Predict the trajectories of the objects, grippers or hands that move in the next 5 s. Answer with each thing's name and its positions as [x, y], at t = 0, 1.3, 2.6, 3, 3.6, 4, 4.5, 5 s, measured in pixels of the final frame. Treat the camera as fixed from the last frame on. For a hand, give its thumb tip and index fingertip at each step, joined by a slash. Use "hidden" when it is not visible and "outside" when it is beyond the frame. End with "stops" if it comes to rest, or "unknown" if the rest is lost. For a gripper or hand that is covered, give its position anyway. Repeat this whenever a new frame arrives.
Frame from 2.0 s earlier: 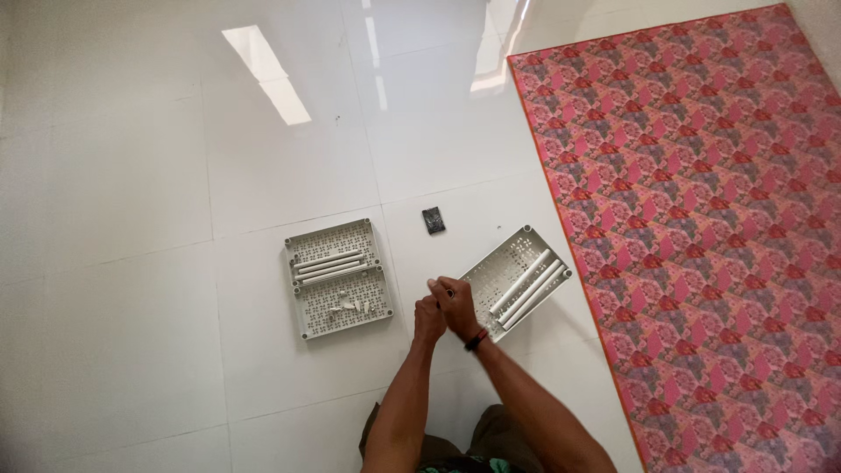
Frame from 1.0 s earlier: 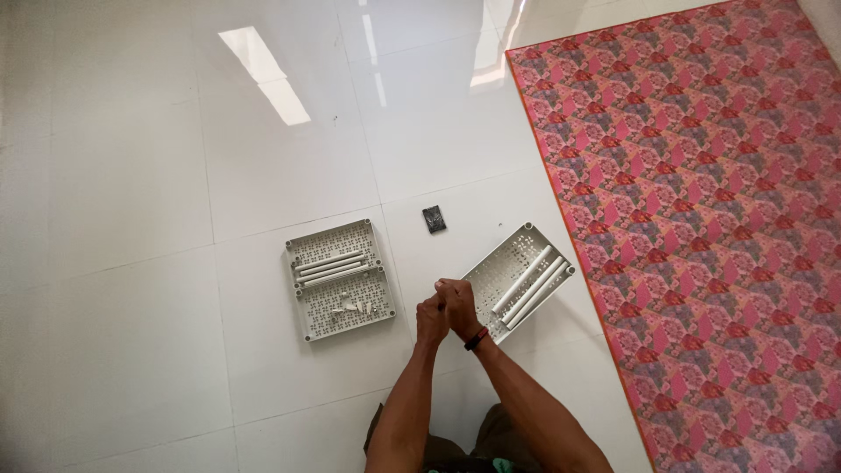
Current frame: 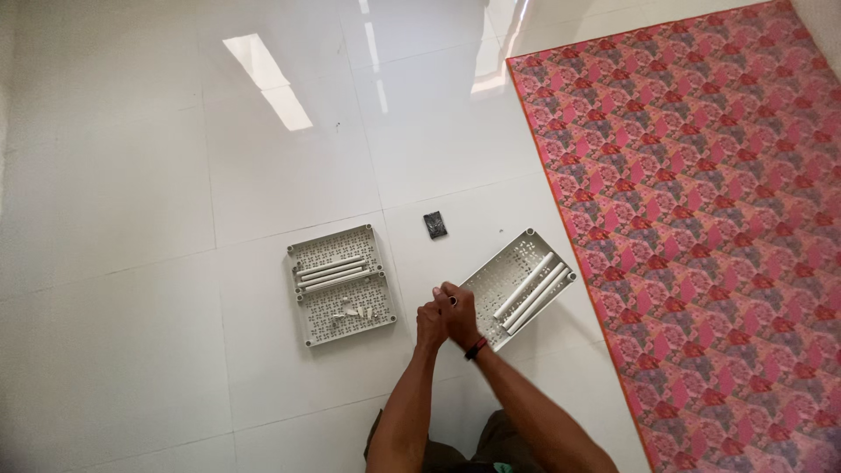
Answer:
left hand: [442, 292]/[449, 315] [452, 307]/[445, 313] [449, 295]/[448, 310] [445, 300]/[447, 312] stops

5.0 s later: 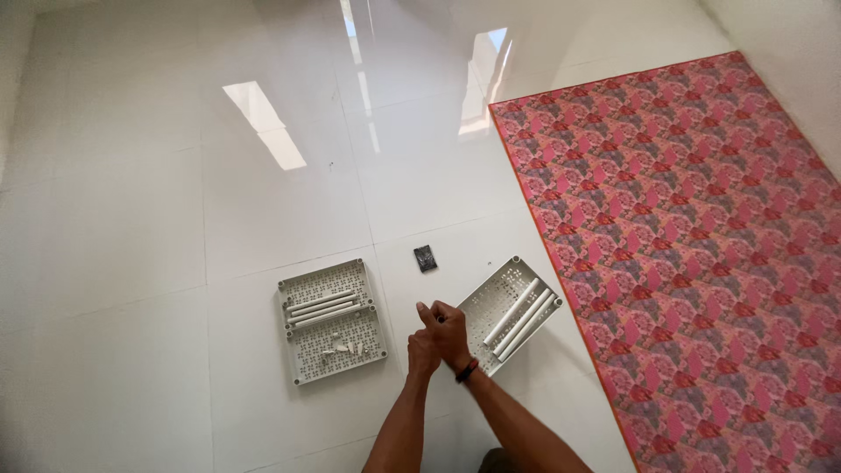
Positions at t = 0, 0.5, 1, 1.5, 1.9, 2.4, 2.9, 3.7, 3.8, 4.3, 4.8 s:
white plastic tube: [439, 321] [438, 324] [442, 327] [442, 327] [443, 324] [441, 322] [442, 325] [437, 329] [440, 324] [480, 304] [501, 303]
left hand: [438, 336]/[435, 341] [438, 334]/[439, 339] [437, 331]/[439, 340] [441, 332]/[439, 344] [437, 331]/[440, 334] [438, 332]/[438, 337] [439, 332]/[439, 338] [438, 332]/[442, 327] [439, 333]/[440, 323] stops
right hand: [421, 306]/[439, 326] [413, 318]/[438, 334] [424, 313]/[438, 335] [429, 315]/[433, 323] [432, 311]/[433, 318] [426, 318]/[426, 321] [429, 320]/[432, 327] [440, 328]/[436, 327] [441, 323]/[438, 321] [475, 301]/[477, 298] [495, 299]/[502, 293]

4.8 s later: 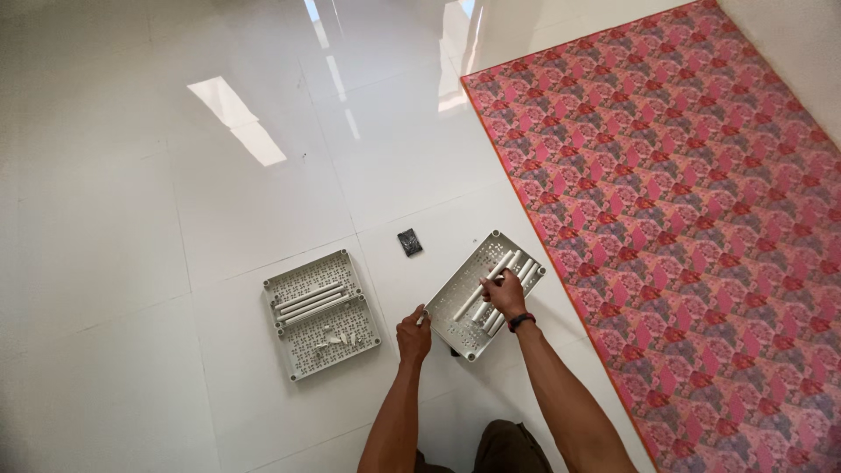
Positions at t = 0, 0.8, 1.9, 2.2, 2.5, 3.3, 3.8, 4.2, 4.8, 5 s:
grey perforated plastic rack tray: [484, 296] [480, 298] [452, 283] [454, 284] [457, 288] [468, 291] [468, 290] [470, 296] [469, 288] [472, 284]
white plastic tube: [482, 285] [462, 281] stops
left hand: [428, 316]/[423, 307] [433, 320]/[419, 313] [396, 311]/[392, 303] [396, 314]/[394, 304] [402, 320]/[399, 310] [412, 329]/[418, 330] [423, 320]/[431, 325] [424, 327]/[428, 338] [425, 340]/[416, 322] [427, 342]/[415, 322]
right hand: [481, 277]/[488, 270] [530, 271]/[537, 255] [510, 302]/[508, 301] [512, 305]/[509, 299] [518, 302]/[514, 299] [433, 325]/[423, 329] [434, 327]/[424, 332] [419, 326]/[421, 336] [411, 328]/[419, 332] [413, 323]/[421, 322]

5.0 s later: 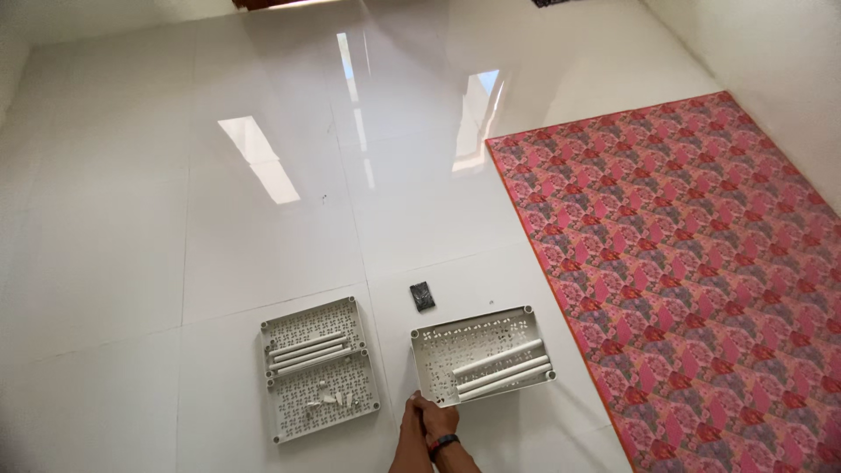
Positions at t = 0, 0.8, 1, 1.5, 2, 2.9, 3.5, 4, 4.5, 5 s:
grey perforated plastic rack tray: [481, 356] [478, 363] [478, 364] [472, 362] [473, 363] [460, 357] [438, 361] [431, 365] [433, 371] [433, 376]
left hand: [430, 418]/[417, 393] [419, 415]/[418, 400] [424, 426]/[420, 407] [426, 422]/[428, 415] [421, 394]/[431, 396] [398, 381]/[409, 378] [389, 376]/[397, 377] [436, 414]/[446, 428] [439, 425]/[448, 442] [438, 431]/[448, 445]
right hand: [414, 395]/[422, 393] [414, 404]/[423, 406] [414, 403]/[422, 409] [413, 407]/[415, 419] [428, 400]/[428, 409] [525, 370]/[526, 369] [466, 418]/[461, 425] [448, 430]/[440, 436] [434, 430]/[437, 439] [433, 433]/[442, 437]

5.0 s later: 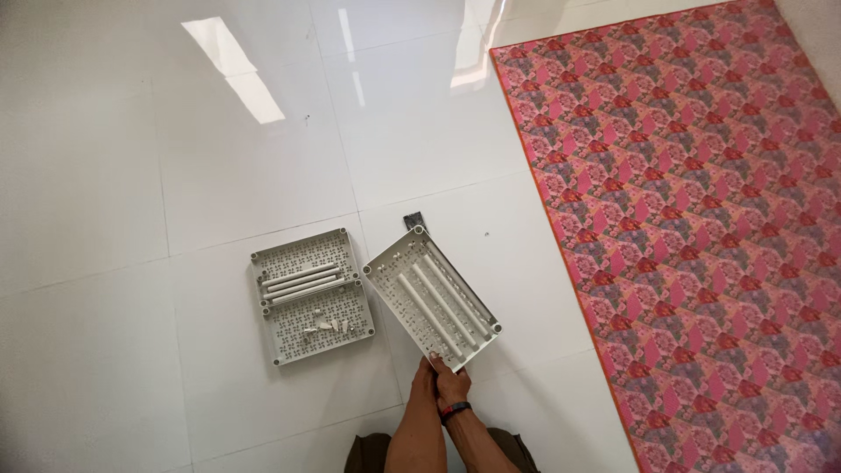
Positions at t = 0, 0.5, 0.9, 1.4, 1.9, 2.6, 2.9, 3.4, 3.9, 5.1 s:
grey perforated plastic rack tray: [432, 298] [427, 298] [428, 296] [429, 294] [449, 283] [443, 284] [445, 285] [446, 285] stops
left hand: [437, 349]/[446, 362] [442, 345]/[450, 356] [437, 346]/[448, 347] [429, 341]/[436, 341] [389, 309]/[394, 315] [440, 331]/[445, 348] [439, 332]/[447, 346] [440, 332]/[451, 343] [426, 348]/[425, 341] [403, 281]/[403, 277]
right hand: [432, 352]/[441, 354] [431, 349]/[437, 352] [492, 316]/[511, 328] [480, 314]/[483, 326] [455, 335]/[453, 354] [434, 343]/[435, 351] [432, 337]/[447, 346] [436, 339]/[444, 345] [493, 289]/[485, 297] [468, 310]/[473, 302]

